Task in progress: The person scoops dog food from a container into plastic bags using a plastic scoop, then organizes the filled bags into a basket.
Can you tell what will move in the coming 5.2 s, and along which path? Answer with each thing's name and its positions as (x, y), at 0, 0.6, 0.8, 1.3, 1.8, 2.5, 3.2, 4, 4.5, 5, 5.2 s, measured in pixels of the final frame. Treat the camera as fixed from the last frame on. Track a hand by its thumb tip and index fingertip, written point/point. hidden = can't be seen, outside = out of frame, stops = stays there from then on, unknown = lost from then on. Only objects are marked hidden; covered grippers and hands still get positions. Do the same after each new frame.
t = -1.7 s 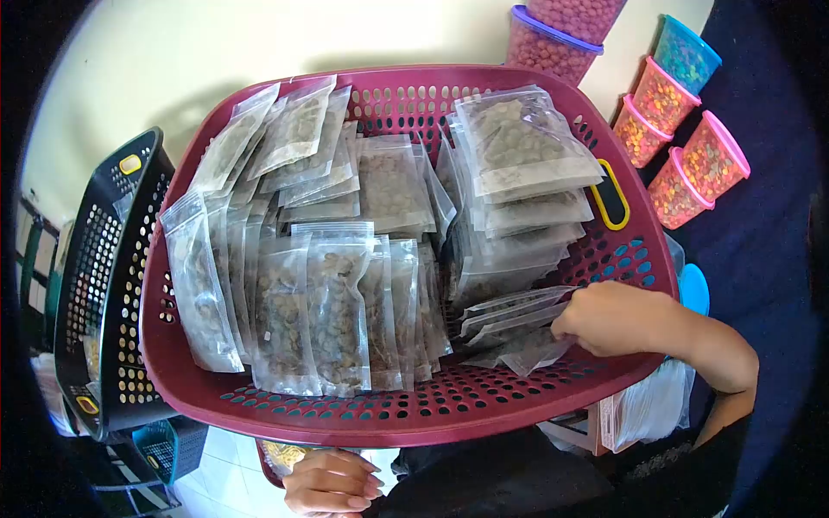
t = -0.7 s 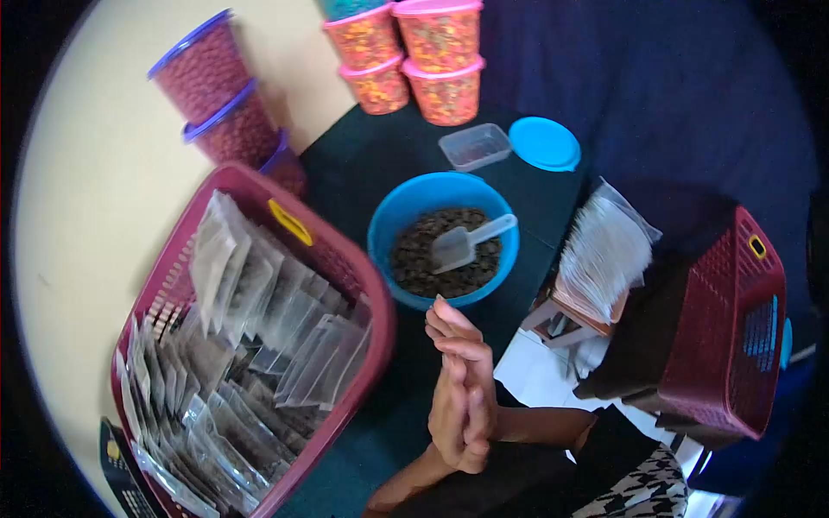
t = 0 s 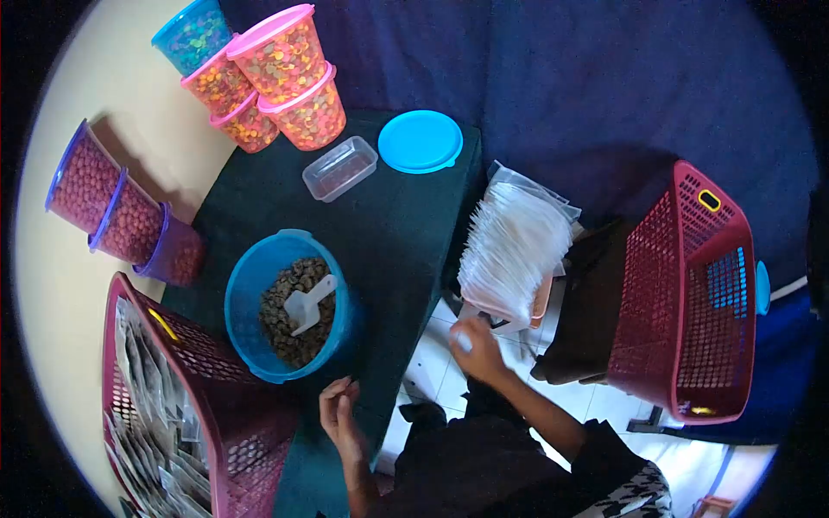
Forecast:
clear zip bag: hidden (488, 282) (489, 278) (488, 270) (365, 394) (307, 441) (305, 435) (209, 321) (251, 327) (570, 215) (581, 178)
left hand: (343, 397)/(344, 385) (411, 385)/(407, 377) (416, 387)/(412, 379) (422, 364)/(422, 355) (278, 431)/(352, 320) (224, 449)/(256, 363) (238, 456)/(302, 366) (191, 434)/(189, 358) (277, 423)/(248, 403) (447, 369)/(431, 348) (455, 341)/(440, 328)
right hand: (452, 346)/(454, 336) (490, 310)/(492, 309) (493, 308)/(494, 308) (513, 264)/(514, 258) (433, 357)/(432, 351) (347, 410)/(348, 404) (343, 401)/(330, 376) (244, 324)/(245, 305) (312, 362)/(313, 348) (563, 251)/(561, 245) (578, 211)/(576, 206)

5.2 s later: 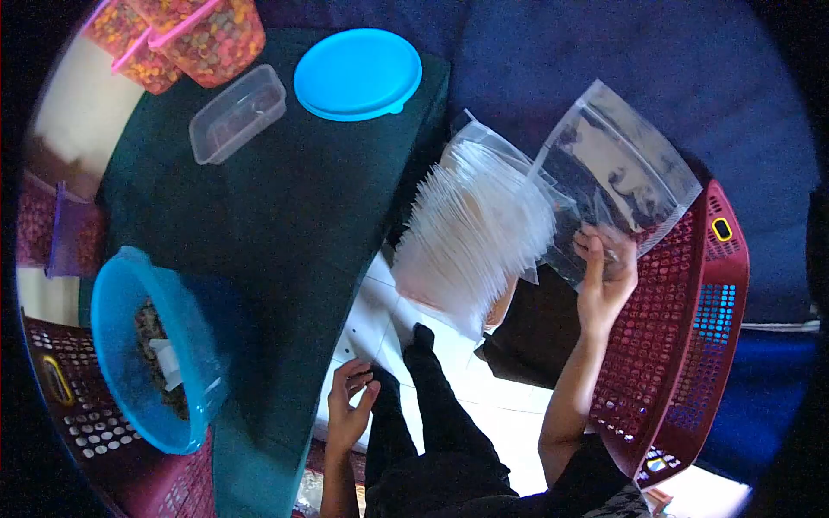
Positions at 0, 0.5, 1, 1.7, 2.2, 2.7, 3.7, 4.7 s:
clear zip bag: (611, 188) (493, 220) (480, 222) (510, 176) (490, 175) hidden hidden hidden
clear zip bag: hidden hidden hidden hidden hidden (466, 269) (480, 254) (555, 290)
stack of empty plastic bags: (473, 227) (473, 227) (462, 231) (486, 212) (485, 220) (483, 223) hidden (472, 221)
left hand: (377, 386)/(360, 363) (423, 312)/(398, 298) (432, 303)/(416, 292) (516, 279)/(473, 257) (480, 290)/(449, 269) (451, 295)/(454, 274) (448, 291)/(431, 266) (409, 321)/(399, 315)
right hand: (593, 239)/(593, 230) (530, 237)/(525, 223) (505, 264)/(502, 242) (516, 206)/(512, 196) (503, 222)/(502, 218) (468, 277)/(473, 258) (504, 235)/(496, 239) (603, 298)/(600, 290)

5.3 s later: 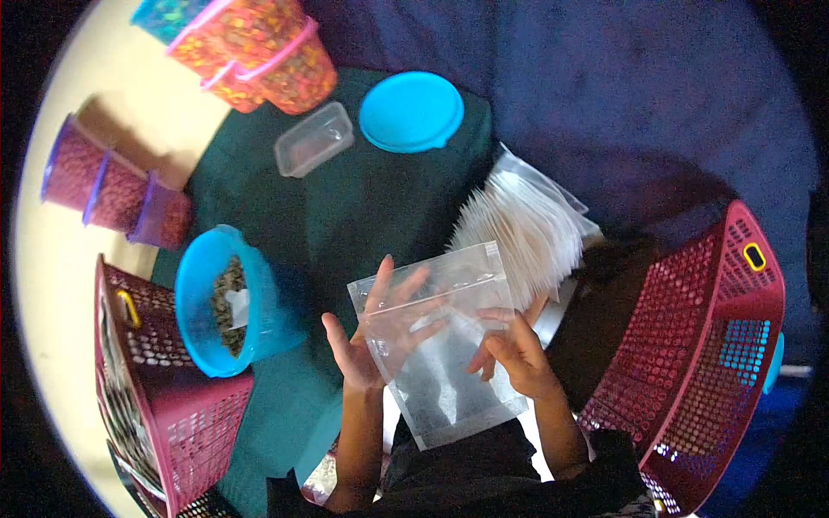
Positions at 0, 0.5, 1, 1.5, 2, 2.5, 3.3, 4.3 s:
clear zip bag: (438, 343) (307, 448) outside (205, 504) (190, 481) (179, 451) (175, 435) (167, 458)
left hand: (316, 317)/(391, 265) (216, 466)/(255, 339) unknown
right hand: (489, 342)/(475, 313) (353, 419)/(344, 404) (226, 495)/(181, 476) (194, 472)/(178, 477) (187, 453)/(169, 452) (174, 414)/(155, 416) (183, 416)/(166, 415) (232, 310)/(222, 298)

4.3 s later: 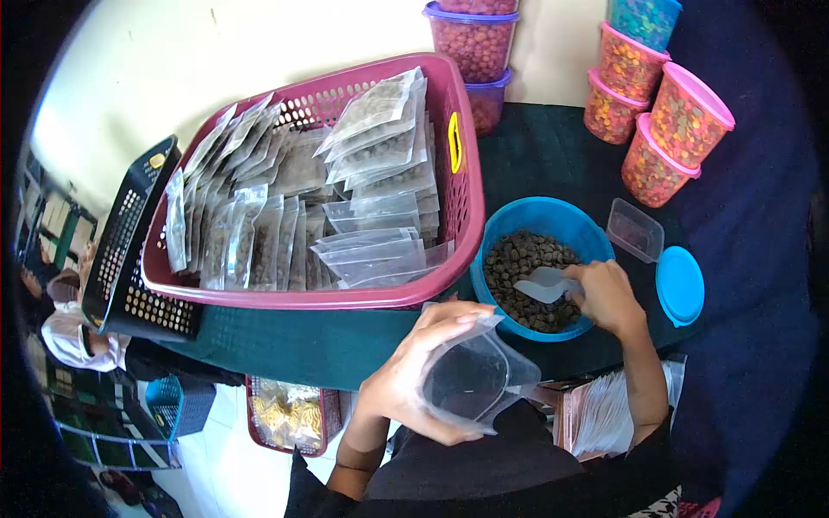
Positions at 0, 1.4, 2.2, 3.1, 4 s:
clear plastic scoop: (548, 285) (516, 359) (537, 355) (513, 374) (522, 365)
clear zip bag: (473, 378) (522, 345) (565, 339) (536, 355) (534, 357)
left hand: (479, 429)/(476, 317) (590, 378)/(631, 333) (522, 355)/(472, 284) (482, 371)/(483, 326) (575, 398)/(598, 320)
right hand: (575, 298)/(573, 279) (596, 364)/(583, 356) (600, 370)/(578, 365) (580, 376)/(558, 371) (571, 376)/(556, 358)

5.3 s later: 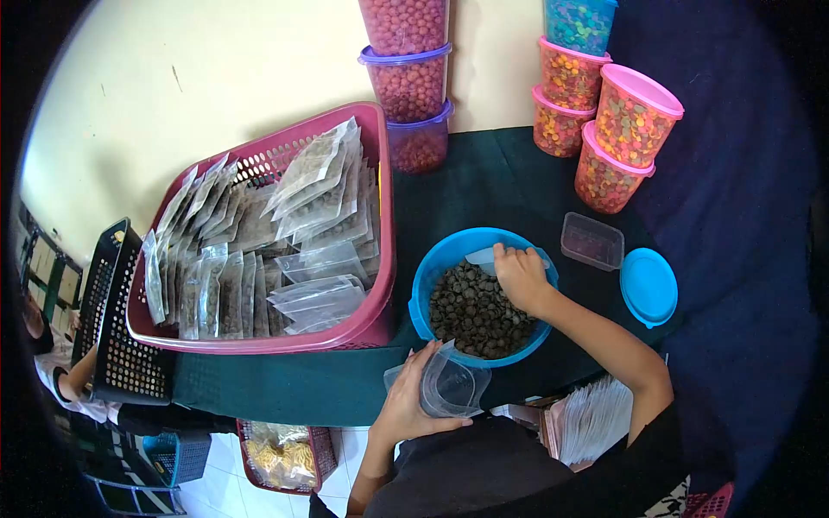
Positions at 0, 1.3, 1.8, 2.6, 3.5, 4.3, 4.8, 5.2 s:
clear plastic scoop: (486, 260) (470, 285) (467, 284) (458, 296) (486, 262) (456, 262) (482, 259) (468, 291)
clear zip bag: (443, 383) (462, 378) (459, 377) (449, 375) (442, 355) (446, 319) (444, 363) (433, 362)
left hand: (468, 424)/(431, 343) (489, 410)/(433, 345) (485, 411)/(429, 344) (478, 412)/(428, 340) (479, 376)/(423, 306) (481, 326)/(419, 258) (464, 402)/(425, 325) (457, 390)/(420, 320)
right hand: (506, 268)/(503, 249) (492, 292)/(488, 277) (494, 295)/(486, 278) (479, 305)/(475, 289) (502, 235)/(509, 250) (500, 257)/(477, 242) (506, 268)/(492, 247) (498, 291)/(478, 274)

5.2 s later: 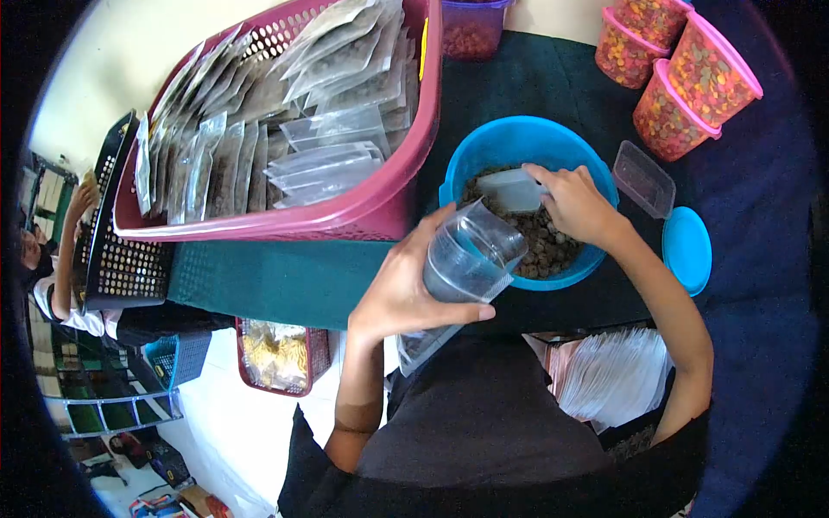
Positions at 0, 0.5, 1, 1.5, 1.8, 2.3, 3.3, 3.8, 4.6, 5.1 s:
clear plastic scoop: (513, 190) (527, 235) (518, 209) (538, 187) (565, 150) (613, 197) (525, 220) (545, 178) (567, 174) (589, 194)
clear zip bag: (462, 269) (468, 272) (468, 277) (471, 278) (463, 285) (476, 274) (479, 267) (482, 265) (489, 272) (538, 229)
left hand: (488, 314)/(453, 210) (495, 316)/(454, 211) (491, 314)/(455, 206) (495, 308)/(457, 206) (502, 317)/(458, 211) (502, 316)/(453, 215) (500, 315)/(451, 212) (506, 316)/(453, 207) (512, 315)/(459, 207) (590, 312)/(534, 144)
right hand: (548, 199)/(528, 171) (554, 243)/(528, 219) (550, 203)/(541, 207) (572, 158)/(571, 156) (528, 239)/(541, 229) (591, 218)/(596, 214) (539, 222)/(529, 211) (575, 162)/(564, 161) (600, 185)/(594, 168) (581, 280)/(589, 234)

